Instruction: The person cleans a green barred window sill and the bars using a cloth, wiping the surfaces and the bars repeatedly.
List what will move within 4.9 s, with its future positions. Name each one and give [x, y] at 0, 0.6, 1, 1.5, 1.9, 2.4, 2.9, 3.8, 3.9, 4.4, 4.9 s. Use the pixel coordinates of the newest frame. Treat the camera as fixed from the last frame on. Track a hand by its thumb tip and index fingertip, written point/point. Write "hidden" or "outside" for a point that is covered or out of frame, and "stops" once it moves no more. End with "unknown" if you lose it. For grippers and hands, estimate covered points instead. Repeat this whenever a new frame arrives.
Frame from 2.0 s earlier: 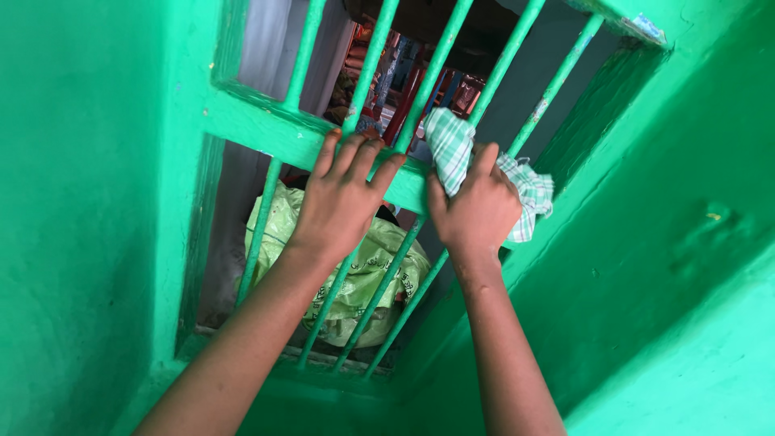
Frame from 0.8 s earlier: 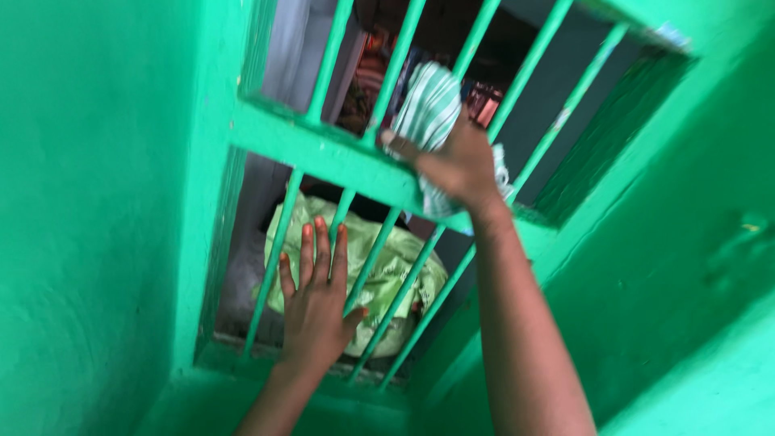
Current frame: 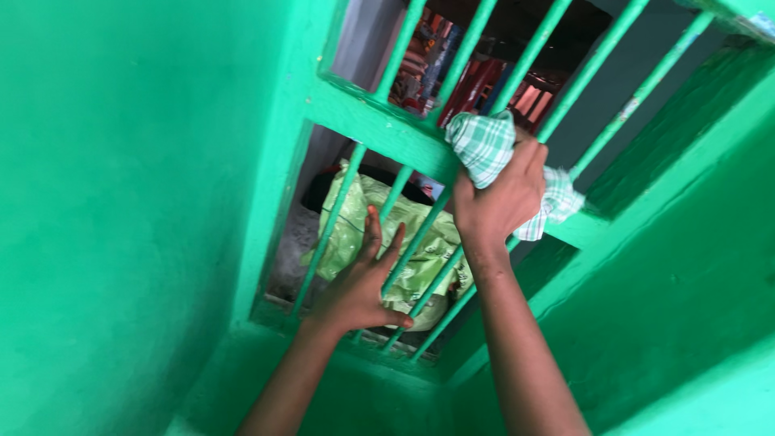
green and white checked cloth: [503, 163] [416, 78] [404, 103] [376, 167] [368, 198] [444, 220] [432, 224] [445, 269] [432, 285] [394, 341] [379, 331]
left hand: [411, 330]/[403, 222] [414, 318]/[403, 216] [397, 325]/[401, 230] [382, 329]/[390, 255] [383, 322]/[389, 272] [384, 313]/[395, 255] [382, 306]/[395, 254] [385, 298]/[404, 253] [381, 297]/[407, 245] [377, 292]/[412, 243] [382, 291]/[410, 242]
right hand: [468, 161]/[512, 128] [376, 98]/[397, 19] [372, 130]/[365, 47] [371, 186]/[327, 134] [351, 221]/[327, 168] [415, 229]/[390, 194] [398, 243]/[393, 200] [414, 289]/[418, 244] [404, 310]/[408, 262] [385, 361]/[371, 328] [389, 353]/[386, 322]

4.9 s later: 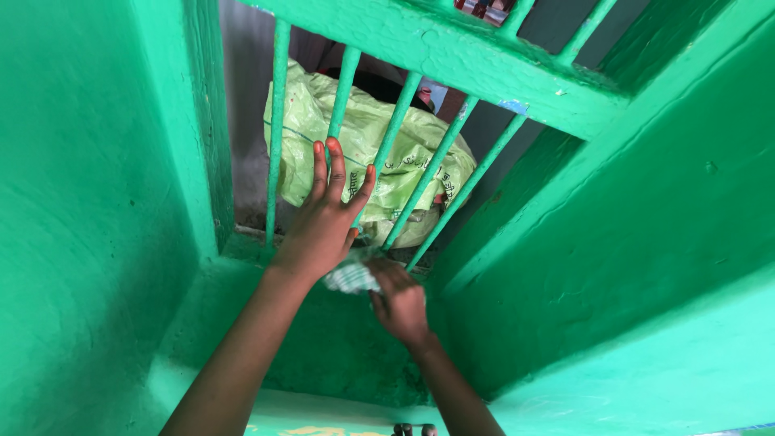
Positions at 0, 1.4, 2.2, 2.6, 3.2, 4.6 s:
green and white checked cloth: [360, 274] [411, 247] [518, 185] outside outside outside
left hand: [354, 229]/[378, 166] [361, 242]/[374, 172] [357, 253]/[360, 183] [352, 259]/[353, 182] [357, 276]/[358, 178] [474, 272]/[499, 222]
right hand: [373, 295]/[365, 264] [414, 272]/[414, 238] [524, 192]/[545, 161] outside outside outside

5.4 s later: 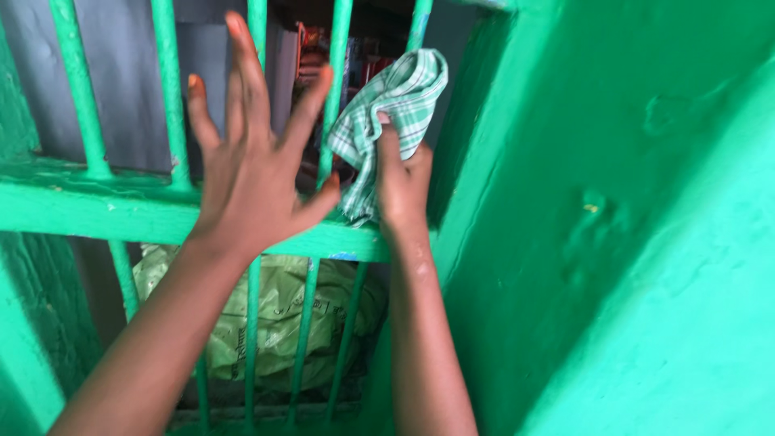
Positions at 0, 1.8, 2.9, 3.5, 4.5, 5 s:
green and white checked cloth: [387, 121] outside [347, 17] [347, 116] [347, 160] [338, 179]
left hand: [332, 180]/[322, 66] [296, 172]/[286, 108] [284, 177]/[284, 140] [293, 177]/[292, 140] [293, 179]/[301, 149] [298, 184]/[293, 161]
right hand: [386, 120]/[372, 129] [117, 12]/outside [359, 78]/outside [304, 173]/[310, 125] [294, 200]/[311, 173] [291, 219]/[313, 192]

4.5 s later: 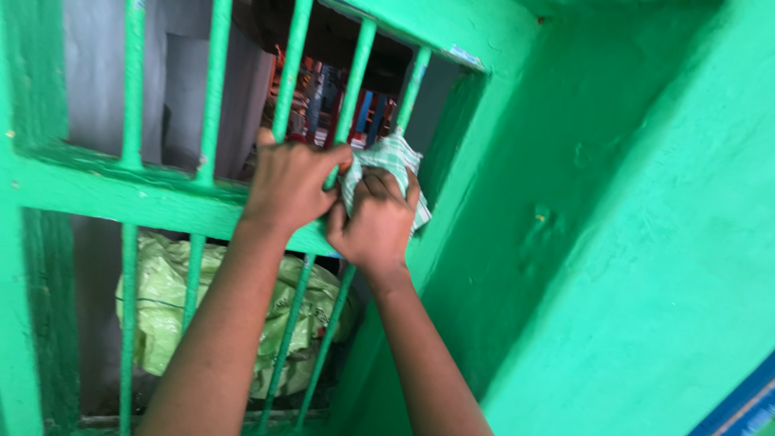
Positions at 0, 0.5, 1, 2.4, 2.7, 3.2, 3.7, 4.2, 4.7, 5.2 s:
green and white checked cloth: [385, 176] [378, 189] [369, 195] [215, 5] outside [106, 56] [161, 133] [181, 132] [238, 154] [241, 167]
left hand: [333, 188]/[345, 164] [338, 192]/[339, 173] [333, 203]/[333, 170] [268, 171]/[204, 85] [258, 169]/[182, 84] [203, 251]/[175, 204] [221, 241]/[197, 218] [231, 245]/[193, 207] [223, 246]/[170, 206] [210, 247]/[170, 199]
right hand: [339, 203]/[354, 183] [336, 219]/[355, 198] [370, 211]/[378, 196] [202, 56]/outside [81, 20]/outside [94, 133]/[18, 69] [122, 196]/[104, 166] [133, 181]/[124, 153] [172, 196]/[176, 173] [200, 199]/[181, 160]

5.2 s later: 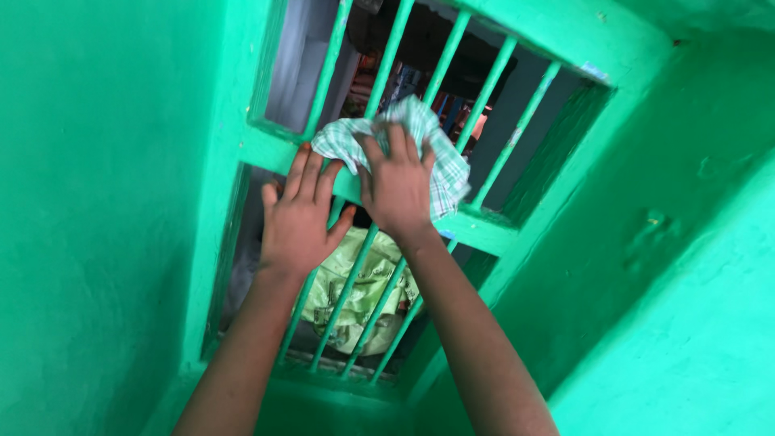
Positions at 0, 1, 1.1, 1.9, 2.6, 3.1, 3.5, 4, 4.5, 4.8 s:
green and white checked cloth: [402, 151] [448, 176] [446, 195] [413, 300] [401, 287] [318, 249] [314, 272] [343, 297] [345, 300] [336, 320]
left hand: [349, 209]/[334, 161] [388, 297]/[396, 243] [386, 299]/[392, 241] [394, 351]/[395, 306] [375, 315]/[399, 295] [336, 268]/[303, 218] [341, 291]/[326, 246] [372, 325]/[372, 291] [374, 319]/[372, 288] [368, 333]/[355, 302]
right hand: [362, 169]/[361, 134] [435, 178]/[448, 157] [421, 215]/[434, 173] [389, 331]/[397, 301] [378, 353]/[399, 299] [304, 389]/[303, 341] [325, 366]/[323, 349] [368, 344]/[373, 331] [365, 330]/[368, 303] [342, 342]/[358, 314]

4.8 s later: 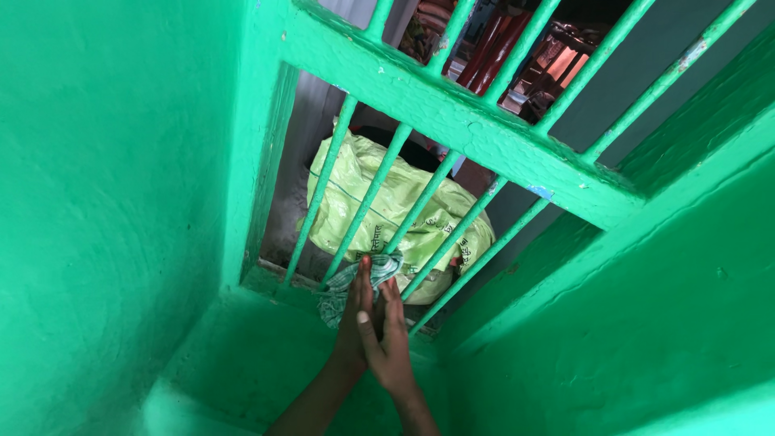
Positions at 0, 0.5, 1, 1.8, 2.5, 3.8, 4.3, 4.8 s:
green and white checked cloth: [357, 288] [353, 295] [429, 253] [453, 260] [429, 282] [429, 286] [420, 292] [418, 313]
left hand: [394, 305]/[381, 269] [374, 312]/[384, 282] [443, 301]/[437, 258] [428, 286]/[424, 244] [403, 311]/[405, 274] [403, 311]/[410, 277] [394, 316]/[403, 287] [385, 342]/[386, 325]
right hand: [364, 314]/[384, 283] [353, 326]/[367, 288] [436, 304]/[441, 283] [431, 288]/[493, 263] [409, 316]/[465, 293] [409, 302]/[443, 277] [400, 315]/[427, 286] [388, 342]/[404, 310]

